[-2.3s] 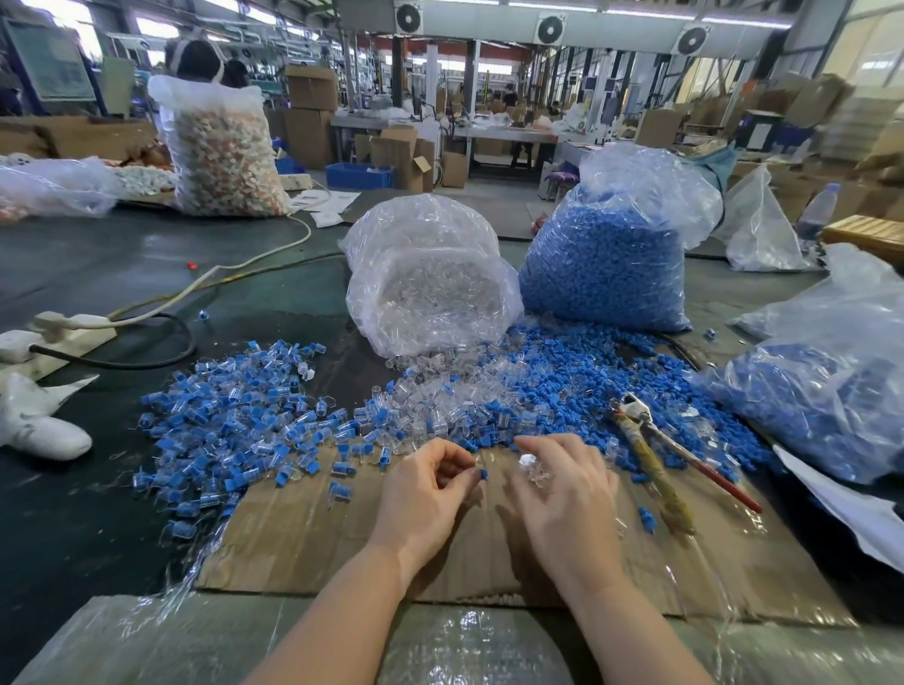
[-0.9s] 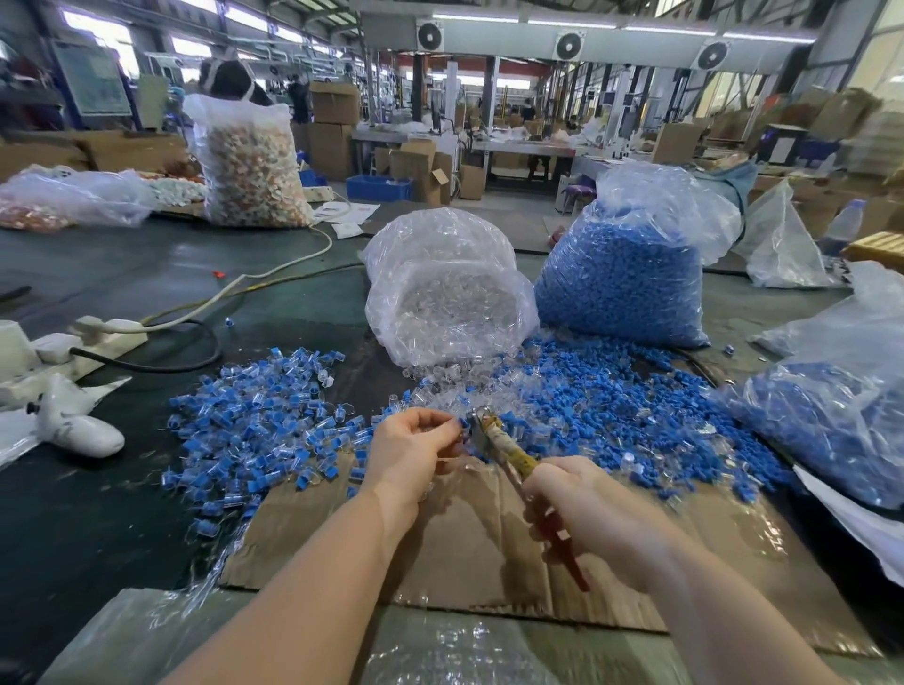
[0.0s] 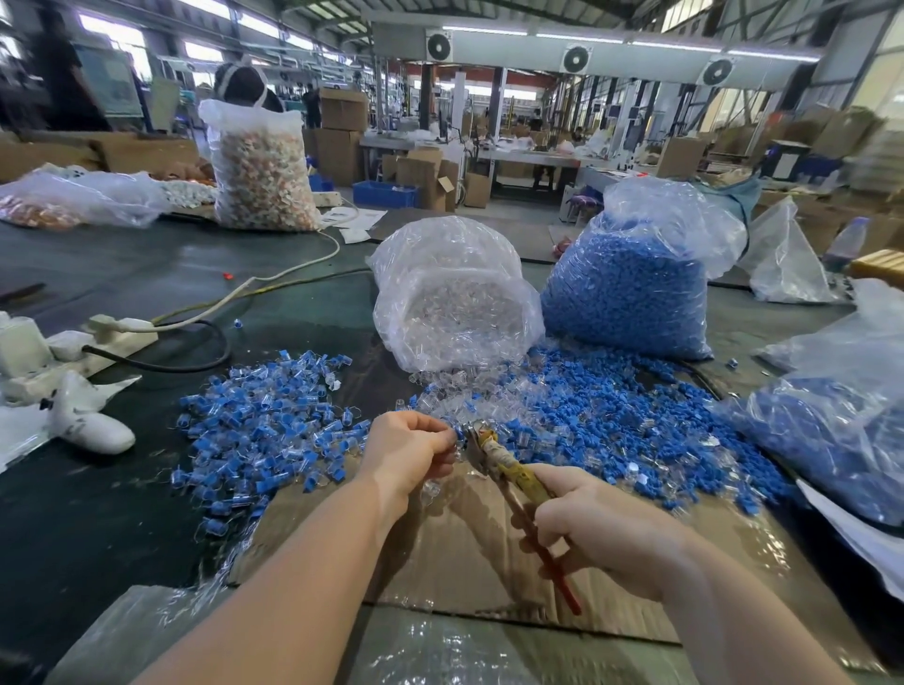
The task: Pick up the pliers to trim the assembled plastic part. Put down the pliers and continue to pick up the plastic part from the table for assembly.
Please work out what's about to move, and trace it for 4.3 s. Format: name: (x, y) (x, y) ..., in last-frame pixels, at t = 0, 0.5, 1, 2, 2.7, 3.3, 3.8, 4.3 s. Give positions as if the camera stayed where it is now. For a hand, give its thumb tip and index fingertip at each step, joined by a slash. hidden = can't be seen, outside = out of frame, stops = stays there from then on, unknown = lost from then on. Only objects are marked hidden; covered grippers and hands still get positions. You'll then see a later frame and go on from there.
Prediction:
pliers with red and yellow-wrapped handles: (517, 491) (521, 492) (526, 489) (642, 460) (653, 465) (680, 480) stops
left hand: (448, 437)/(450, 435) (454, 437)/(454, 436) (459, 439)/(459, 436) (322, 420)/(330, 417) (494, 467)/(500, 437) (504, 481)/(505, 466) (498, 480)/(504, 463) (505, 484)/(505, 468)
right hand: (539, 534)/(507, 513) (537, 535)/(504, 517) (528, 523)/(506, 502) (639, 491)/(632, 443) (623, 472)/(654, 449) (600, 450)/(596, 451) (514, 484)/(527, 490) (514, 495)/(529, 498)

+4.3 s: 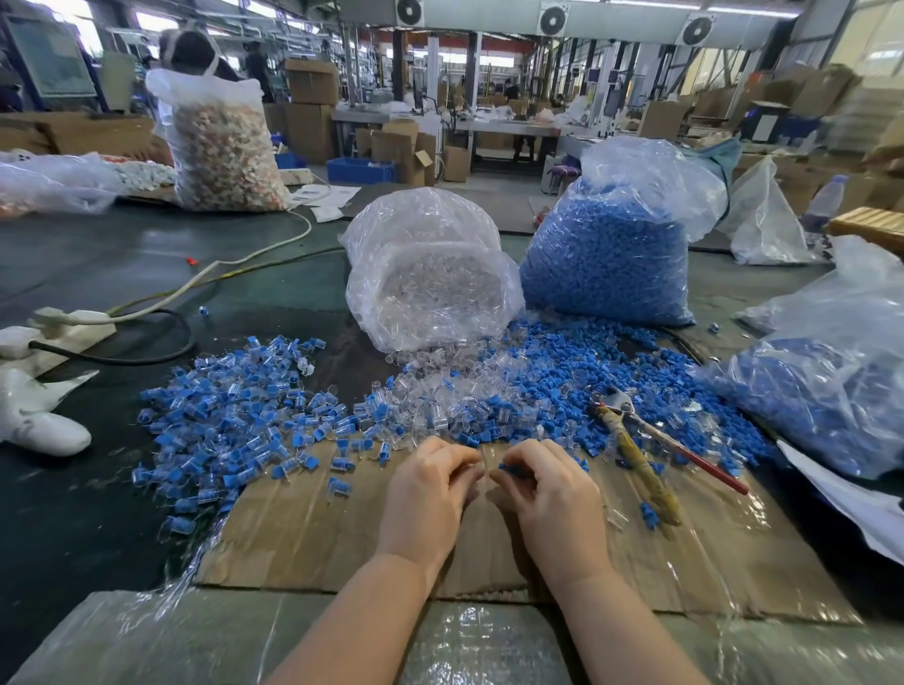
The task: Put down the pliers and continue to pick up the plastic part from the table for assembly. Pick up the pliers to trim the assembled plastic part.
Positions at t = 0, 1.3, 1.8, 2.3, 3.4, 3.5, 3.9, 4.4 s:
pliers with red and yellow-wrapped handles: (650, 453) (650, 453) (650, 453) (650, 453) (526, 473) (516, 477) (514, 485) (527, 489)
small blue and clear plastic part: (507, 468) (485, 468) (483, 469) (483, 471) (466, 431) (461, 426) (455, 428) (464, 432)
left hand: (483, 462)/(483, 446) (476, 465)/(486, 460) (475, 465)/(487, 459) (480, 468)/(484, 464) (460, 428)/(462, 423) (454, 428)/(456, 426) (446, 429)/(449, 426) (456, 436)/(459, 432)
right hand: (493, 473)/(508, 475) (477, 480)/(480, 462) (469, 478)/(473, 460) (569, 421)/(583, 402) (521, 478)/(535, 498) (519, 486)/(533, 501) (537, 540)/(508, 510) (545, 531)/(515, 499)

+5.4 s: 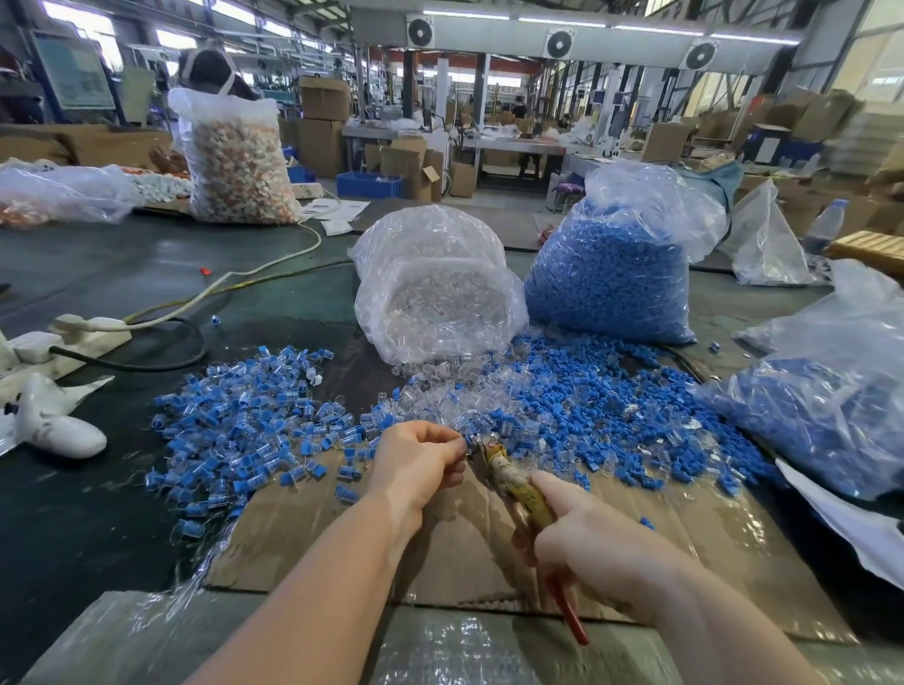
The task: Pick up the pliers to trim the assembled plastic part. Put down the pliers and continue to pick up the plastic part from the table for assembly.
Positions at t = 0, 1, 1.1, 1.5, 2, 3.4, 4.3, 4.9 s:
pliers with red and yellow-wrapped handles: (528, 507) (639, 464) (639, 458) (664, 483) (664, 483) (664, 483) (664, 483) (641, 457)
left hand: (458, 444)/(461, 440) (453, 453)/(461, 438) (476, 460)/(484, 446) (503, 477)/(510, 444) (502, 479)/(507, 469) (483, 472)/(494, 464) (483, 474)/(489, 469) (482, 464)/(486, 456)
right hand: (535, 558)/(498, 515) (609, 470)/(651, 438) (606, 460)/(631, 425) (579, 463)/(575, 461) (518, 453)/(515, 454) (487, 478)/(491, 480) (537, 461)/(547, 433) (632, 458)/(664, 465)

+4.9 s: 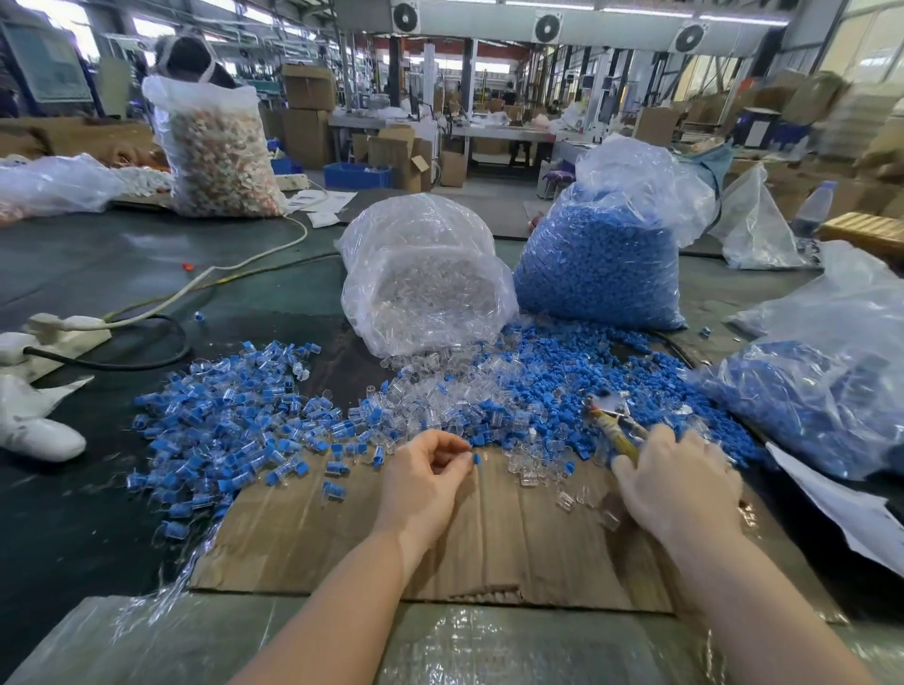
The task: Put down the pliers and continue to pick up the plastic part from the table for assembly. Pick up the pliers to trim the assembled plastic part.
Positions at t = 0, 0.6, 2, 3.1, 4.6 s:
pliers with red and yellow-wrapped handles: (630, 445) (499, 473) (544, 433) (658, 471) (658, 471)
small blue and clear plastic part: (475, 458) (445, 420) hidden hidden hidden
left hand: (471, 456)/(475, 448) (438, 419)/(440, 414) (401, 402)/(406, 401) (526, 476)/(537, 437) (503, 459)/(499, 450)
right hand: (622, 445)/(655, 451) (504, 498)/(501, 502) (535, 484)/(527, 443) (562, 455)/(561, 446) (528, 447)/(518, 439)

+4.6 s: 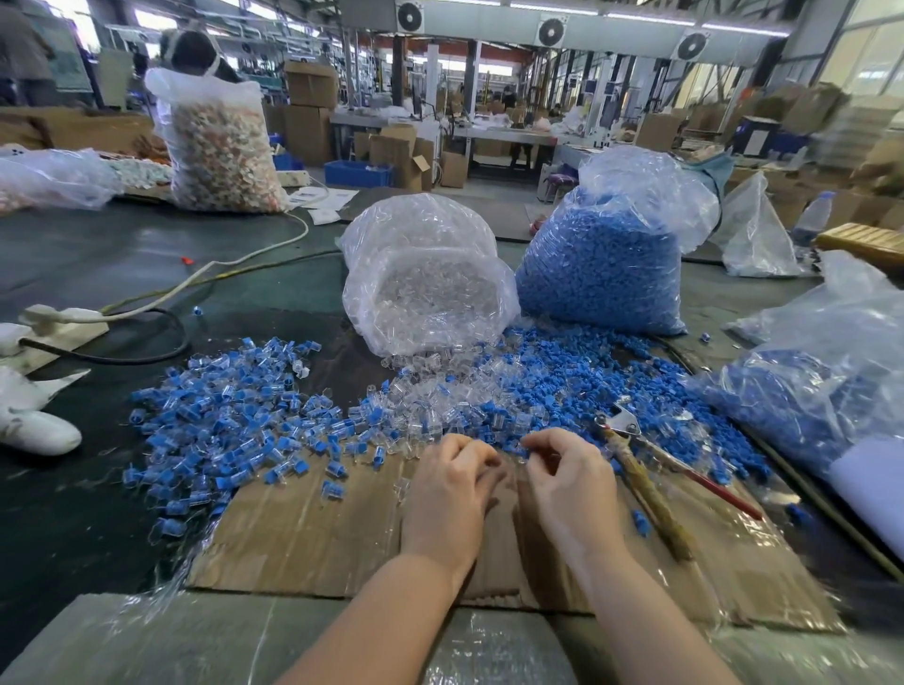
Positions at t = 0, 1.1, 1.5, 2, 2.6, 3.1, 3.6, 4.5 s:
pliers with red and yellow-wrapped handles: (661, 477) (661, 477) (661, 477) (661, 477) (661, 477) (641, 459) (623, 429) (512, 479)
small blue and clear plastic part: (524, 452) (487, 468) (488, 470) (486, 471) (486, 471) (486, 471) (482, 458) (454, 424)
left hand: (505, 461)/(501, 451) (476, 461)/(482, 456) (483, 467)/(493, 461) (479, 463)/(488, 458) (484, 465)/(487, 461) (482, 466)/(487, 462) (476, 456)/(478, 449) (445, 424)/(443, 419)
right hand: (530, 450)/(520, 441) (497, 474)/(492, 466) (489, 477)/(488, 471) (481, 477)/(477, 455) (503, 461)/(508, 441) (635, 477)/(664, 472) (616, 432)/(636, 445) (529, 519)/(505, 503)

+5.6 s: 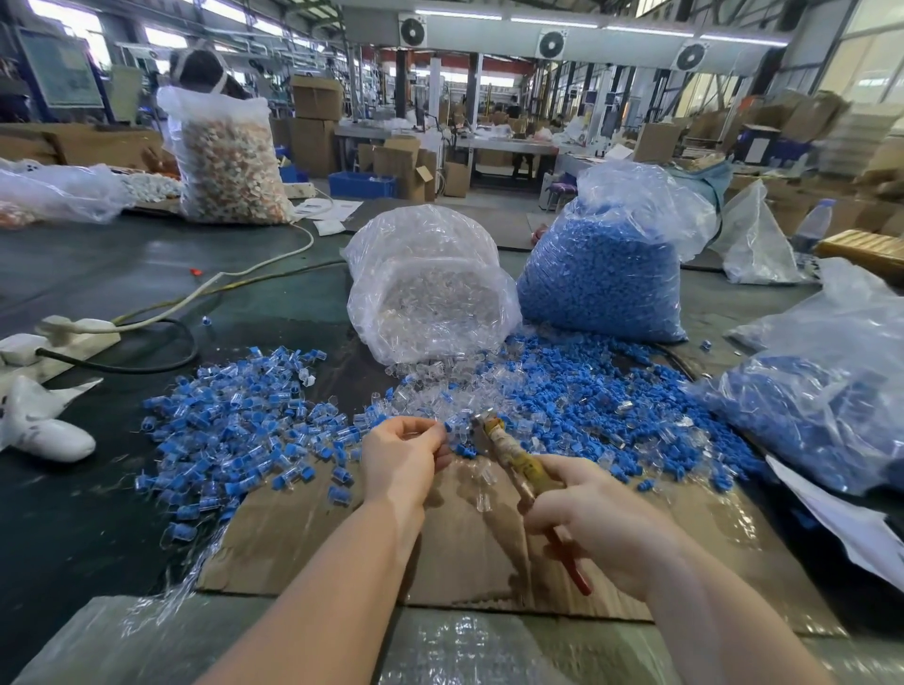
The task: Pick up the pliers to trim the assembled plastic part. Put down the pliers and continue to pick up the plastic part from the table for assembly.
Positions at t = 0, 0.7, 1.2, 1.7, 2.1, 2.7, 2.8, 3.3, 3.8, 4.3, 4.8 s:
pliers with red and yellow-wrapped handles: (528, 480) (628, 456) (645, 467) stops
left hand: (438, 426)/(438, 423) (448, 445)/(452, 429) (504, 478)/(503, 465) (480, 465)/(485, 459) (476, 464)/(484, 459) (476, 468)/(484, 462) stops
right hand: (525, 529)/(504, 501) (609, 463)/(646, 430) (580, 452)/(581, 445) (511, 450)/(507, 448) (500, 467)/(501, 472) (496, 465)/(501, 475) (495, 466)/(500, 478) (491, 474)/(492, 470) (486, 483)/(474, 453) (483, 482)/(486, 479) (481, 486)/(476, 466)

